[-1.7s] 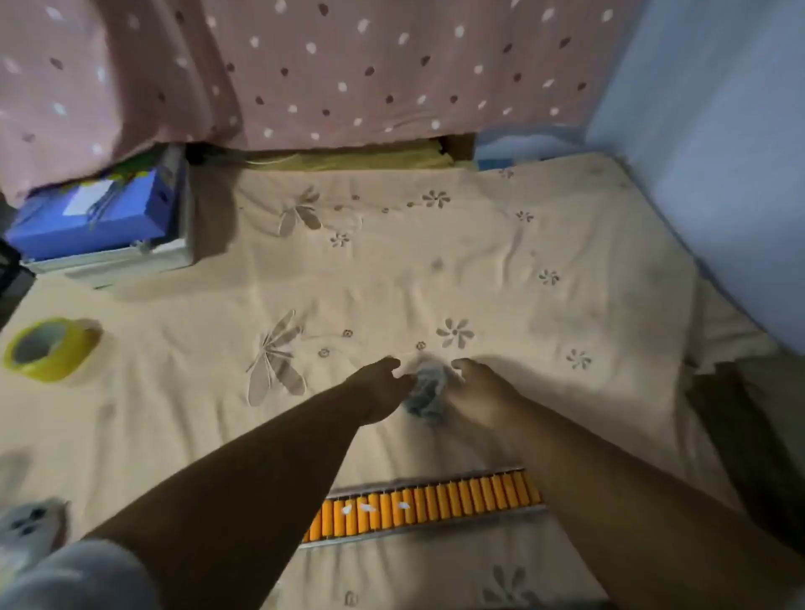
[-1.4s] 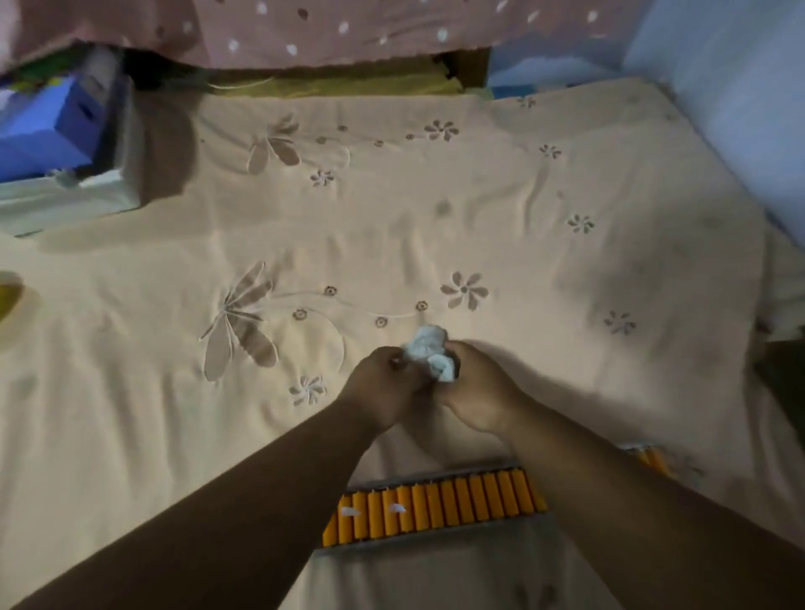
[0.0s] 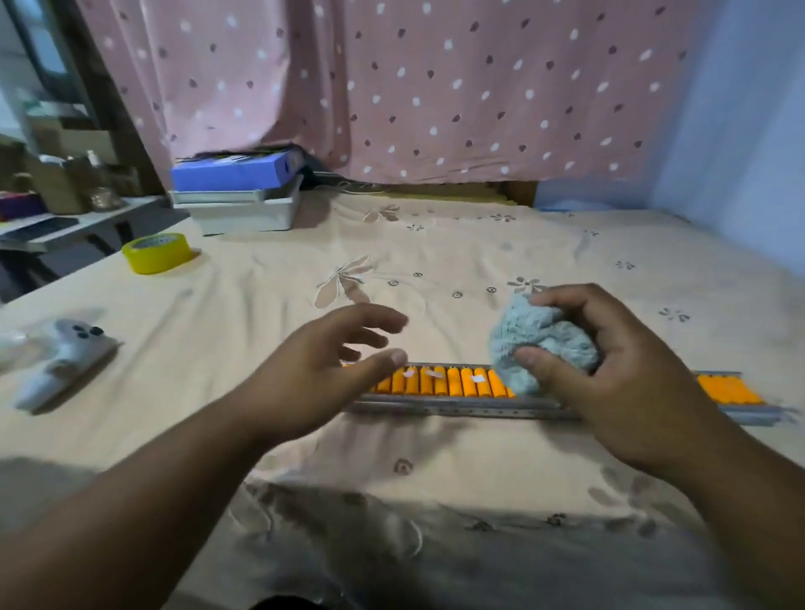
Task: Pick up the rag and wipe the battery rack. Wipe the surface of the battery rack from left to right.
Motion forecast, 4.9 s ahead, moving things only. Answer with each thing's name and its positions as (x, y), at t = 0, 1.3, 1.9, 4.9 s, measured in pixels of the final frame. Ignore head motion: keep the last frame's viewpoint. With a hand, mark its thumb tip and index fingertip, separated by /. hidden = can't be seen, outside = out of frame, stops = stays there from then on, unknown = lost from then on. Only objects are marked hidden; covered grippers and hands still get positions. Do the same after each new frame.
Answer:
light blue rag: (538, 342) (465, 271) (394, 369) (567, 358)
left hand: (405, 352)/(407, 328) (355, 403)/(349, 355) (354, 404)/(348, 358) (442, 405)/(416, 336)
right hand: (517, 351)/(530, 304) (461, 289)/(446, 256) (401, 380)/(368, 356) (546, 361)/(546, 337)

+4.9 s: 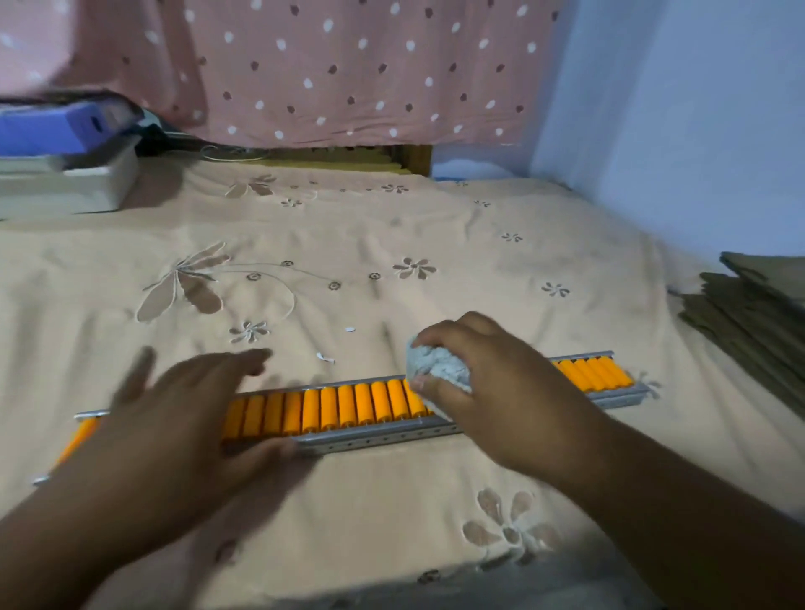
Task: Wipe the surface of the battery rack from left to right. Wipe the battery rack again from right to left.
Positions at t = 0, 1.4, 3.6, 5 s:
light blue rag: (436, 371) (609, 352) hidden (590, 336)
left hand: (287, 453)/(257, 357) (402, 438)/(371, 382) unknown
right hand: (413, 378)/(415, 345) (606, 352)/(593, 348) unknown

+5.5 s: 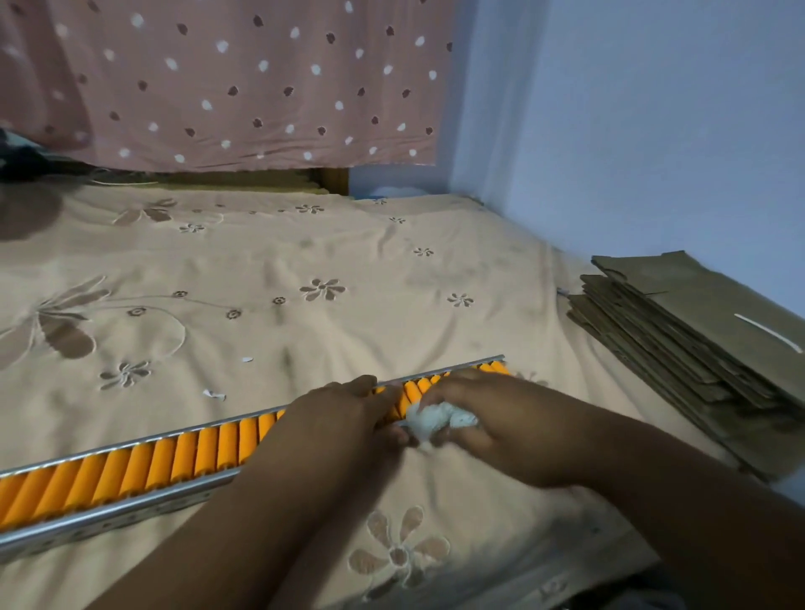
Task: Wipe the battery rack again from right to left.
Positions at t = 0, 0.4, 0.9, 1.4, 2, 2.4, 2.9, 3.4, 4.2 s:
light blue rag: (436, 421) (458, 352) (432, 401) (310, 453) (263, 437) (289, 376) (201, 411) (28, 595) (64, 438)
left hand: (410, 420)/(408, 376) (345, 458)/(322, 395) (295, 477)/(284, 393) (254, 485)/(252, 383) (154, 518)/(150, 444) (94, 531)/(97, 448) (69, 546)/(77, 450) (26, 567)/(31, 458) outside
right hand: (448, 434)/(418, 415) (455, 366)/(441, 351) (437, 398)/(414, 397) (321, 464)/(293, 456) (268, 443)/(240, 431) (292, 385)/(270, 369) (200, 421)/(167, 403) (33, 596)/outside (55, 454)/(21, 427)

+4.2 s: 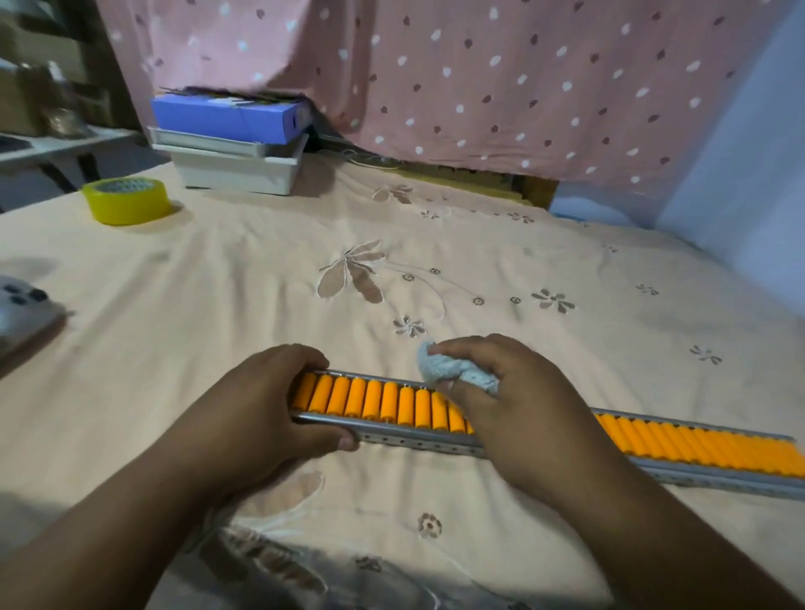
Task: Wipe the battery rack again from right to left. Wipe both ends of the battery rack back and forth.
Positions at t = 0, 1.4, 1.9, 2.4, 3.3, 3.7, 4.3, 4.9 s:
light blue rag: (453, 370) (298, 385) (551, 438) outside outside (741, 398) outside outside
left hand: (354, 453)/(332, 367) (320, 440)/(290, 355) (325, 443)/(307, 340) (619, 511)/(593, 449) (667, 485)/(669, 408) unknown
right hand: (443, 379)/(428, 351) (311, 394)/(268, 378) (525, 465)/(519, 408) outside outside (719, 406)/(737, 370) outside outside/(794, 443)

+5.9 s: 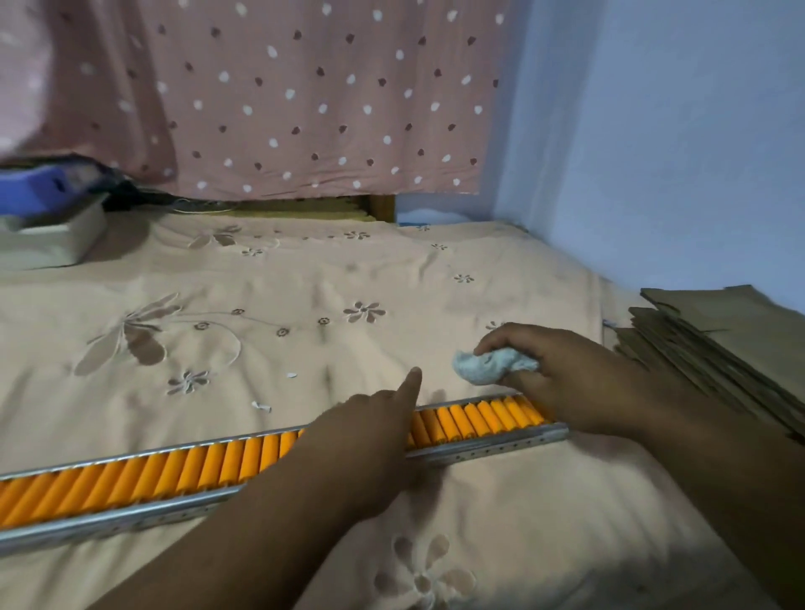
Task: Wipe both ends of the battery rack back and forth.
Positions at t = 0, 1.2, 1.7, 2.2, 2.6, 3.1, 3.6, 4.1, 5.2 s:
light blue rag: (492, 365) (410, 412) (362, 473) (291, 439) (276, 393) (237, 505) (177, 487) (142, 431) (74, 482)
left hand: (430, 462)/(418, 355) (342, 482)/(348, 403) (298, 490)/(299, 425) (247, 500)/(254, 429) (225, 514)/(231, 415) (189, 530)/(182, 462) (123, 547)/(122, 464) (69, 554)/(68, 472) outside/(33, 447)
right hand: (499, 376)/(481, 355) (433, 417)/(397, 399) (393, 466)/(349, 450) (317, 445)/(279, 427) (293, 396)/(257, 378) (271, 491)/(223, 481) (216, 502)/(164, 488) (172, 440)/(122, 418) (143, 521)/(77, 497)

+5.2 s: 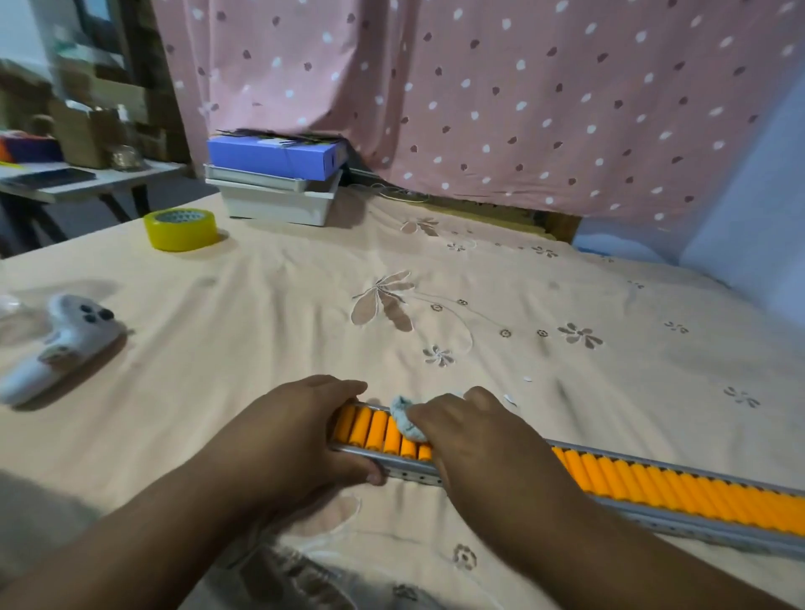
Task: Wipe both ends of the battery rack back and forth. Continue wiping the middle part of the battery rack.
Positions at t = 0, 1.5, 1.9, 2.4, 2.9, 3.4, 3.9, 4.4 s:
light blue rag: (406, 419) (375, 494) (491, 515) (569, 462) (666, 485) (751, 541) outside outside
left hand: (385, 486)/(371, 378) (356, 468)/(345, 347) (367, 478)/(354, 369) (561, 510)/(538, 434) (668, 532)/(639, 471) (697, 510)/(685, 446) (694, 514)/(680, 444) (693, 513)/(678, 446)
right hand: (454, 472)/(412, 432) (415, 514)/(357, 468) (535, 536)/(479, 501) (612, 512)/(556, 471) (705, 523)/(650, 484) (795, 576)/(734, 526) outside outside

